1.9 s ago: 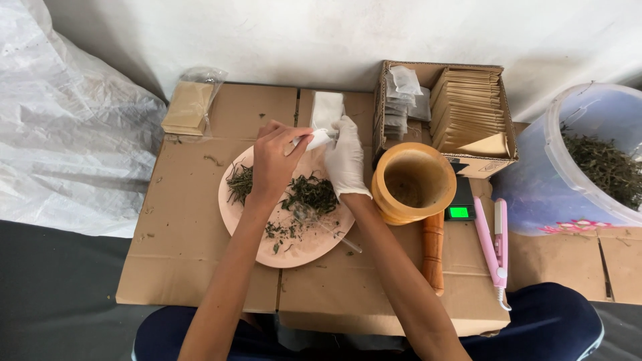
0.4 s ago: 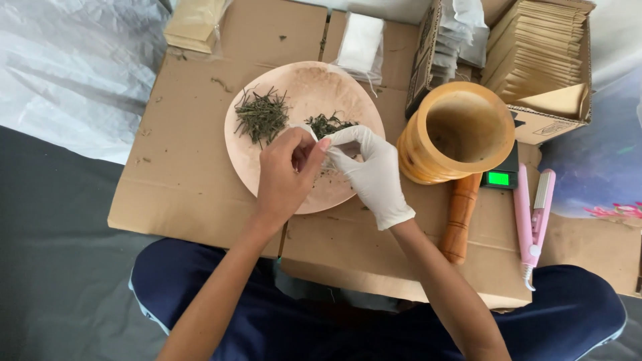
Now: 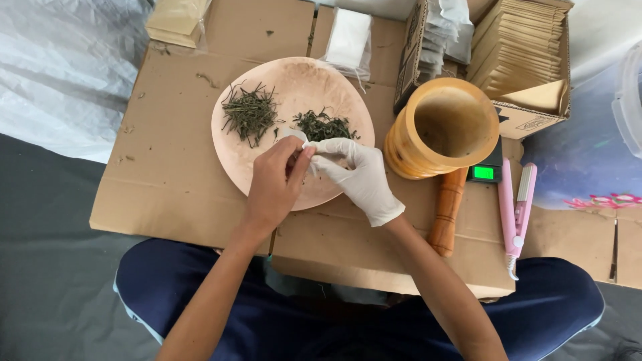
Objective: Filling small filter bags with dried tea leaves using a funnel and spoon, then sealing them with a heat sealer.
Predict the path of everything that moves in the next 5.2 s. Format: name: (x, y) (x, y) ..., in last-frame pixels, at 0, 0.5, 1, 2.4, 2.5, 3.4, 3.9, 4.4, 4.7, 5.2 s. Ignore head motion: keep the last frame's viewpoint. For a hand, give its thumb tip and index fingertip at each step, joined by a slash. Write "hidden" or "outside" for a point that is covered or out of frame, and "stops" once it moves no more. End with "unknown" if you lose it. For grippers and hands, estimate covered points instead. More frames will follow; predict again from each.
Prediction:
small white filter bag: (300, 141) (314, 152) (312, 151) (313, 159) (313, 158) (310, 154) (311, 154) (309, 152) (308, 152) (296, 147)
left hand: (312, 144)/(306, 161) (322, 154)/(310, 164) (316, 153)/(312, 161) (333, 175)/(325, 132) (331, 171)/(327, 134) (321, 162)/(319, 137) (320, 161)/(317, 135) (325, 161)/(317, 127) (321, 161)/(313, 133) (307, 156)/(301, 135)
right hand: (313, 162)/(314, 149) (325, 157)/(326, 145) (320, 161)/(317, 141) (328, 158)/(326, 150) (325, 158)/(324, 150) (320, 158)/(320, 150) (326, 152)/(320, 148) (329, 155)/(322, 151) (332, 153)/(326, 145) (335, 151)/(336, 141)

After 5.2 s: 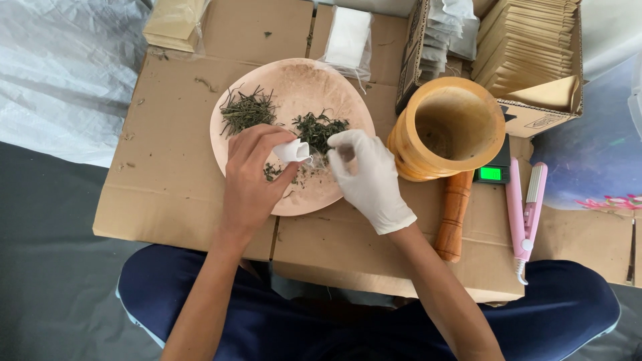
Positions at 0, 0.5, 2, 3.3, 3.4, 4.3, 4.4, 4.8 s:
small white filter bag: (291, 151) (281, 147) (254, 141) (282, 154) (284, 153) (289, 153) stops
clear plastic spoon: (322, 163) (318, 167) (322, 148) hidden hidden (341, 164) (339, 173) (349, 207)
left hand: (302, 159)/(295, 139) (294, 157)/(284, 134) (271, 144)/(256, 129) (294, 159)/(286, 147) (296, 158)/(287, 146) (301, 163)/(293, 144) stops
right hand: (333, 153)/(333, 143) (323, 181)/(326, 166) (332, 152)/(331, 147) (347, 146)/(346, 140) (376, 145)/(369, 150) (361, 169)/(331, 146) (360, 168)/(339, 168) (363, 208)/(320, 173)

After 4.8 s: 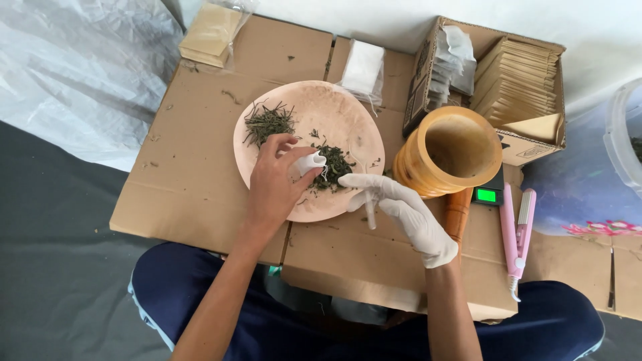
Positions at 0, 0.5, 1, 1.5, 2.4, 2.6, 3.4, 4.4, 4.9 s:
clear plastic spoon: (369, 206) (345, 162) (354, 173) (353, 179) (348, 159) (344, 161) (367, 153) (351, 169) (349, 168)
left hand: (321, 171)/(314, 154) (318, 170)/(314, 153) (322, 170)/(317, 151) (326, 171)/(319, 151) (329, 174)/(321, 152) (329, 173)/(322, 151) (324, 166)/(314, 150) (332, 176)/(327, 149) (325, 176)/(329, 156)
right hand: (381, 207)/(344, 175) (363, 171)/(348, 158) (377, 173)/(361, 166) (390, 168)/(372, 163) (377, 178)/(360, 165) (372, 182)/(355, 167) (390, 175)/(374, 162) (374, 170)/(364, 158) (376, 167)/(364, 156)

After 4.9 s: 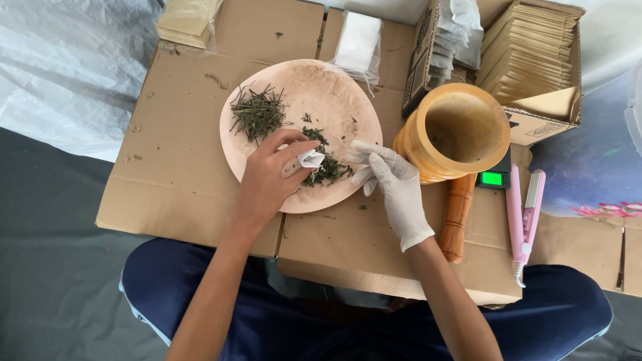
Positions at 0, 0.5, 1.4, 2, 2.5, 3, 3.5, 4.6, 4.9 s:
small white filter bag: (311, 158) (304, 152) (310, 151) (310, 147) (312, 145) (311, 153) (312, 154) (313, 155) (316, 160)
clear plastic spoon: (343, 156) (344, 147) (335, 150) (332, 156) (335, 154) (322, 157) (343, 150) (346, 155) (334, 156)
left hand: (317, 167)/(320, 145) (311, 160)/(314, 138) (317, 163)/(316, 134) (316, 159)/(311, 132) (318, 157)/(311, 130) (327, 168)/(315, 129) (322, 166)/(322, 128) (338, 171)/(320, 120) (343, 177)/(329, 125)
right hand: (371, 155)/(358, 143) (388, 153)/(371, 140) (369, 155)/(352, 156) (361, 163)/(348, 159) (369, 157)/(348, 156) (341, 159)/(333, 162) (376, 150)/(359, 155) (388, 150)/(366, 155) (362, 154)/(345, 155)

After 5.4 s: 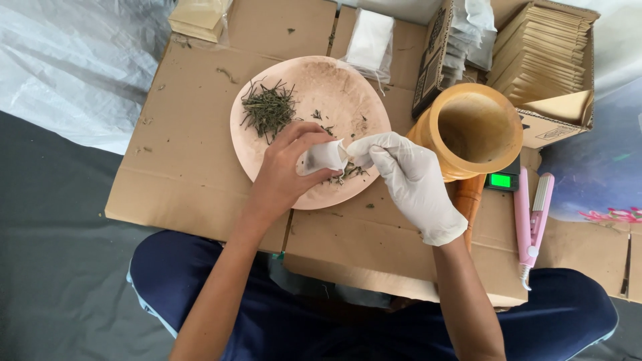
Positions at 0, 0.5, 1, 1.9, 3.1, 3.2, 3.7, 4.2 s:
small white filter bag: (326, 155) (322, 151) (316, 153) (298, 156) (320, 158) (320, 155) (319, 148) (324, 148)
clear plastic spoon: (347, 152) (350, 146) (346, 151) (368, 162) (350, 171) (353, 169) (359, 160) (368, 151)
left hand: (337, 175)/(336, 138) (329, 166)/(330, 133) (327, 167)/(323, 140) (310, 168)/(305, 151) (325, 171)/(316, 152) (325, 167)/(317, 149) (329, 154)/(329, 129) (334, 160)/(323, 138)
right hand: (372, 149)/(353, 151) (382, 149)/(368, 152) (374, 152)/(364, 159) (395, 170)/(377, 171) (365, 172)/(355, 170) (379, 167)/(365, 167) (404, 162)/(382, 156) (424, 166)/(397, 155)

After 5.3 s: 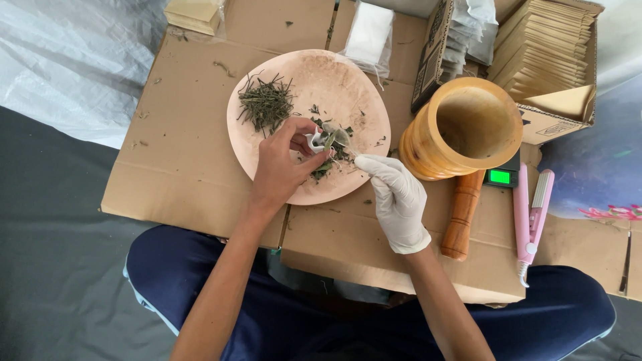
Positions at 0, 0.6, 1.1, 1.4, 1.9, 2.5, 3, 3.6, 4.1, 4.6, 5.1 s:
small white filter bag: (317, 141) (316, 144) (318, 145) (321, 146) (310, 140) (315, 139) (312, 136) (317, 143) (316, 142) (314, 138) (302, 130)
clear plastic spoon: (345, 146) (338, 150) (343, 152) (339, 156) (362, 136) (348, 157) (359, 147) (344, 146) (338, 149) (361, 146) (332, 164)
left hand: (331, 152)/(316, 131) (328, 156)/(319, 133) (327, 154)/(326, 125) (329, 154)/(328, 124) (321, 152)/(313, 125) (325, 150)/(319, 125) (323, 145)/(314, 122) (329, 151)/(321, 126) (328, 151)/(320, 127) (325, 147)/(317, 124) (312, 136)/(304, 117)
right hand: (370, 169)/(356, 158) (367, 178)/(353, 164) (375, 185)/(361, 166) (364, 189)/(350, 168) (380, 154)/(370, 141) (383, 152)/(367, 146) (407, 151)/(386, 145) (375, 169)/(358, 156) (372, 176)/(356, 161) (390, 174)/(371, 157) (350, 177)/(340, 172)

